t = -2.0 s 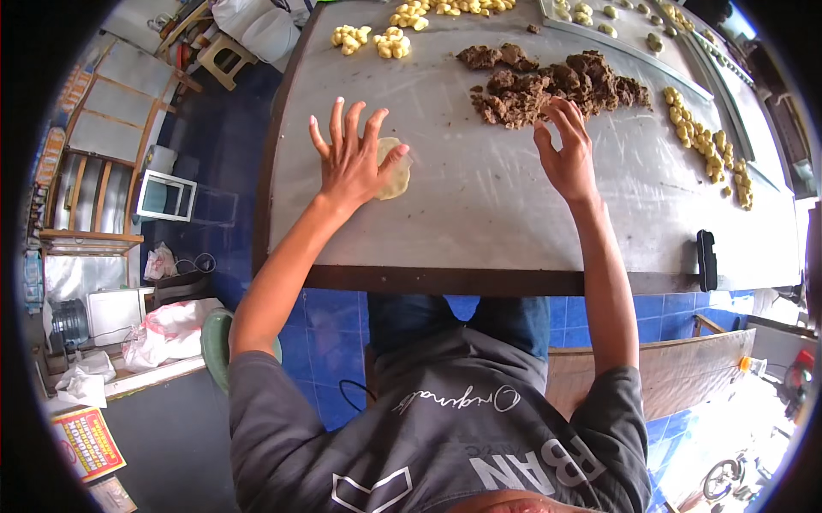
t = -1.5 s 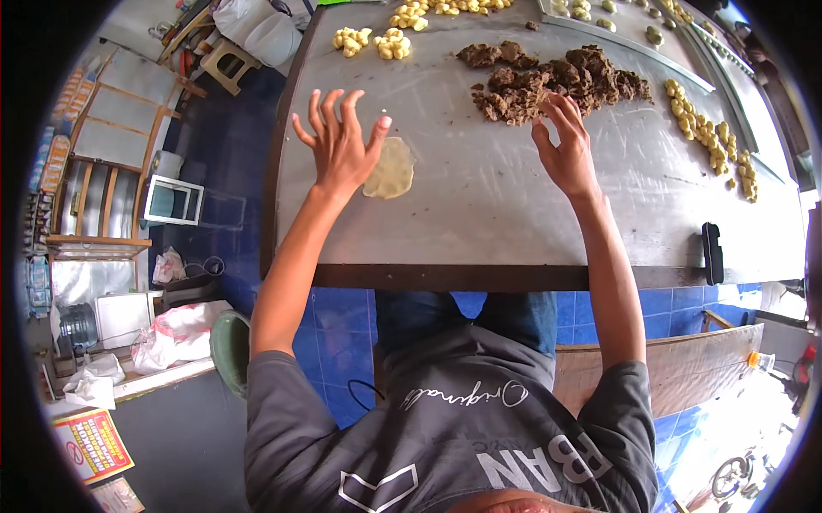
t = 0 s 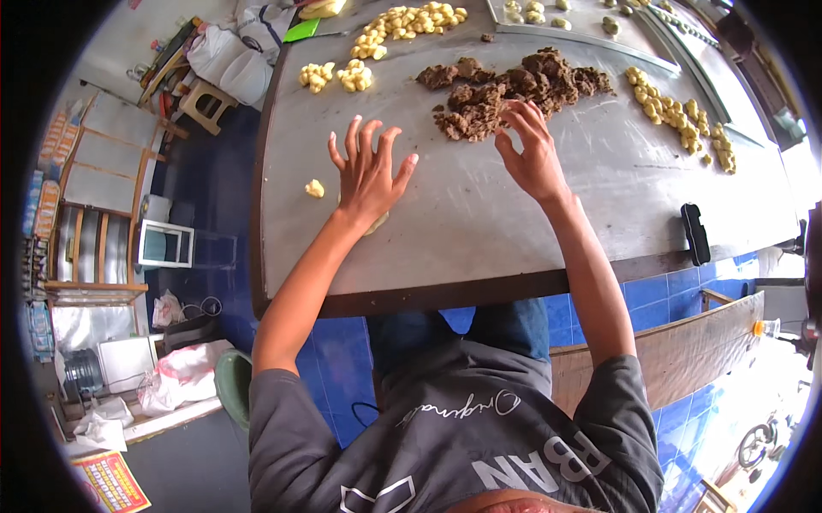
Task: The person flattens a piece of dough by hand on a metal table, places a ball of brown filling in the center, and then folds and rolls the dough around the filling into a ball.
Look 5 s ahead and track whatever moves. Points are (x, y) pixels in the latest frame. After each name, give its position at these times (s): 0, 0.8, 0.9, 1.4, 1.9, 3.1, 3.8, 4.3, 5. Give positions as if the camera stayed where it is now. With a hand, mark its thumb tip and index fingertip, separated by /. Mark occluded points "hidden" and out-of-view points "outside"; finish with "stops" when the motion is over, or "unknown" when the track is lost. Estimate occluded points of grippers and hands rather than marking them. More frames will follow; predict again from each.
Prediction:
ball of brown filling: hidden (459, 137) (458, 144) (428, 125) (434, 131) (434, 156) hidden hidden (425, 157)
left hand: (412, 157)/(396, 132) (459, 147)/(464, 130) (456, 156)/(464, 140) (427, 127)/(438, 104) (442, 154)/(449, 117) (433, 165)/(449, 148) (433, 166)/(450, 144) (436, 164)/(446, 150) (419, 160)/(430, 146)
right hand: (501, 133)/(500, 114) (503, 138)/(498, 119) (506, 137)/(501, 118) (507, 136)/(503, 121) (505, 138)/(501, 125) (495, 149)/(491, 133) (498, 147)/(486, 127) stops

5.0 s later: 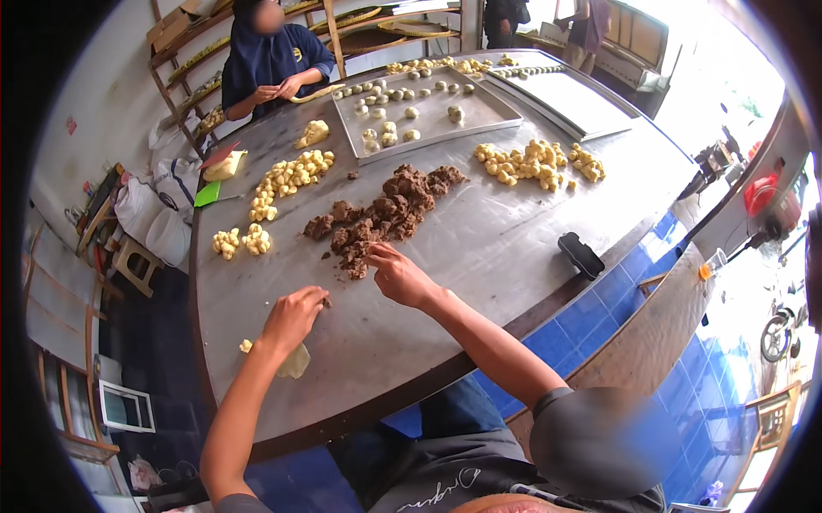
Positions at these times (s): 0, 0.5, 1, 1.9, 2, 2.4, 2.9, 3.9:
ball of brown filling: (324, 303) (319, 301) (315, 300) (343, 280) (339, 277) (327, 293) (325, 304) hidden
left hand: (320, 307)/(325, 292) (317, 299)/(314, 275) (322, 304)/(322, 290) (346, 282)/(345, 272) (343, 281)/(343, 271) (339, 300)/(341, 272) (332, 315)/(333, 290) (208, 330)/(203, 318)
right hand: (381, 275)/(362, 265) (386, 267)/(370, 259) (385, 268)/(369, 261) (384, 269)/(368, 260) (386, 266)/(371, 256) (383, 268)/(367, 259) (380, 272)/(366, 262) (328, 264)/(333, 258)

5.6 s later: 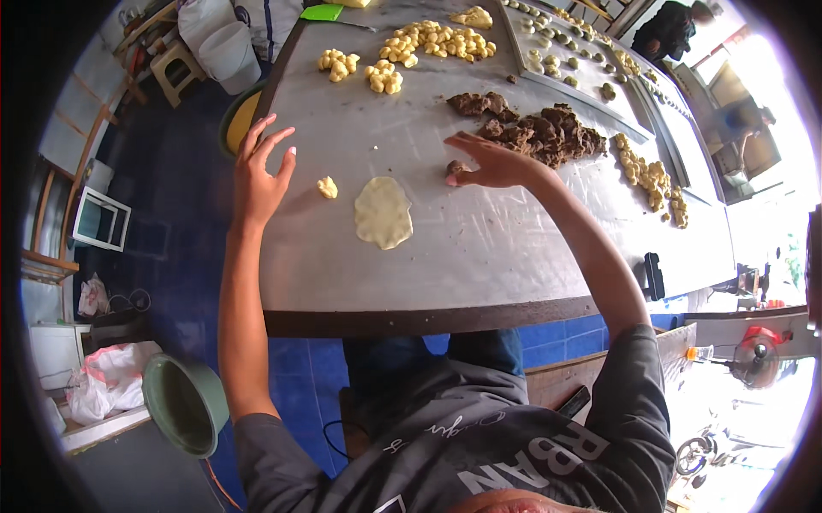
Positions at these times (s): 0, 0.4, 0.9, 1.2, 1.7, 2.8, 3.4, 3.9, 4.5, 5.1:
ball of brown filling: (455, 169) (458, 185) (470, 157) (500, 166) hidden hidden (483, 185) (476, 204) (477, 208) (478, 211)
right hand: (448, 190)/(440, 144) (453, 200)/(444, 178) (466, 173)/(464, 151) (496, 161)/(496, 138) (499, 176)/(511, 166) (512, 167)/(512, 154) (485, 208)/(472, 175) (476, 221)/(466, 193) (449, 210)/(461, 167) (468, 227)/(461, 191)

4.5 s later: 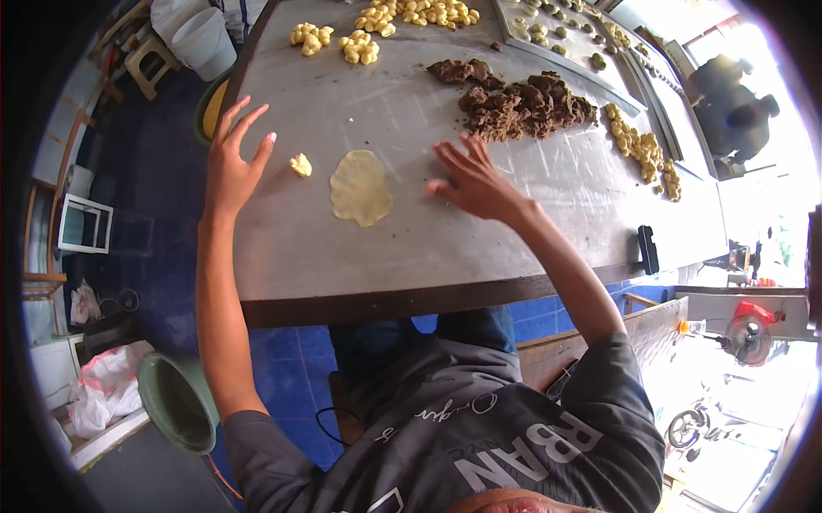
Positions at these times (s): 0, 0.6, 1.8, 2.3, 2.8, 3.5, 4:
ball of brown filling: (463, 178) (465, 181) (480, 181) stops
right hand: (433, 181)/(445, 135) (454, 199)/(446, 160) (475, 197)/(468, 175) (480, 198)/(457, 176) (474, 207)/(466, 176) (461, 156)/(466, 120) (477, 197)/(458, 174)

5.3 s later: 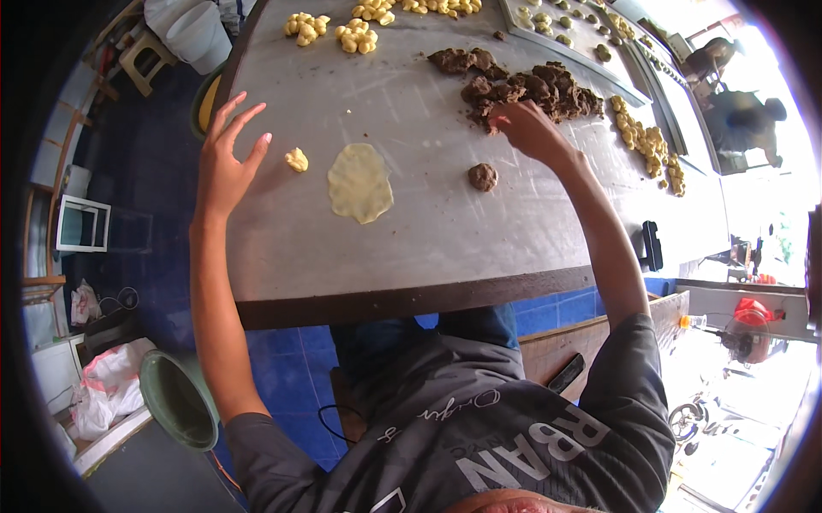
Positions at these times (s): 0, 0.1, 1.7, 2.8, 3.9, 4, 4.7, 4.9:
ball of brown filling: (483, 177) (483, 177) (483, 177) (476, 178) (490, 200) (492, 202) (483, 202) (483, 202)
right hand: (492, 124)/(491, 124) (495, 117)/(493, 116) (513, 137)/(510, 138) (466, 194)/(469, 157) (481, 221)/(488, 201) (484, 212)/(492, 187) (461, 213)/(463, 174) (481, 225)/(473, 207)

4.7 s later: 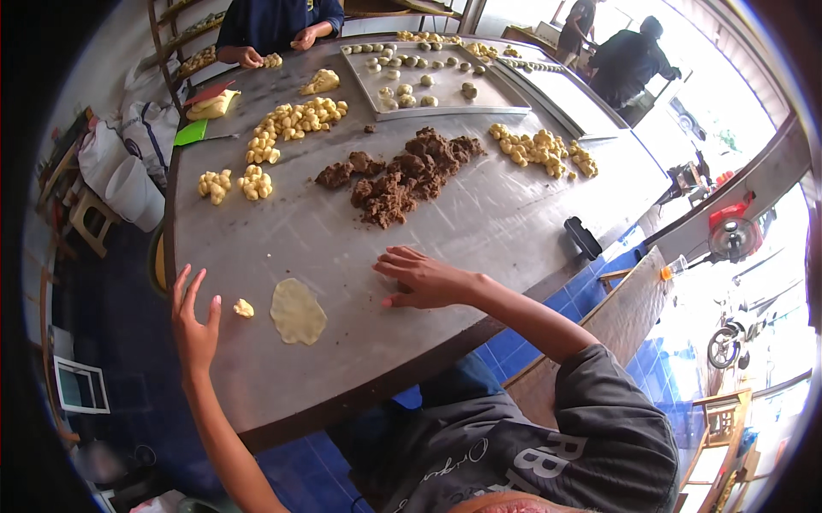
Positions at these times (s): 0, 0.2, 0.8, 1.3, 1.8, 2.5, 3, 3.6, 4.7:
ball of brown filling: (403, 286) (404, 286) (381, 269) (384, 272) (388, 273) (298, 303) (295, 310) stops
right hand: (387, 303)/(377, 270) (409, 306)/(398, 293) (377, 289)/(357, 253) (394, 293)/(372, 272) (395, 284)/(370, 262) (305, 319)/(285, 300) (306, 329)/(276, 277) (340, 294)/(332, 263) (301, 288)/(288, 278)

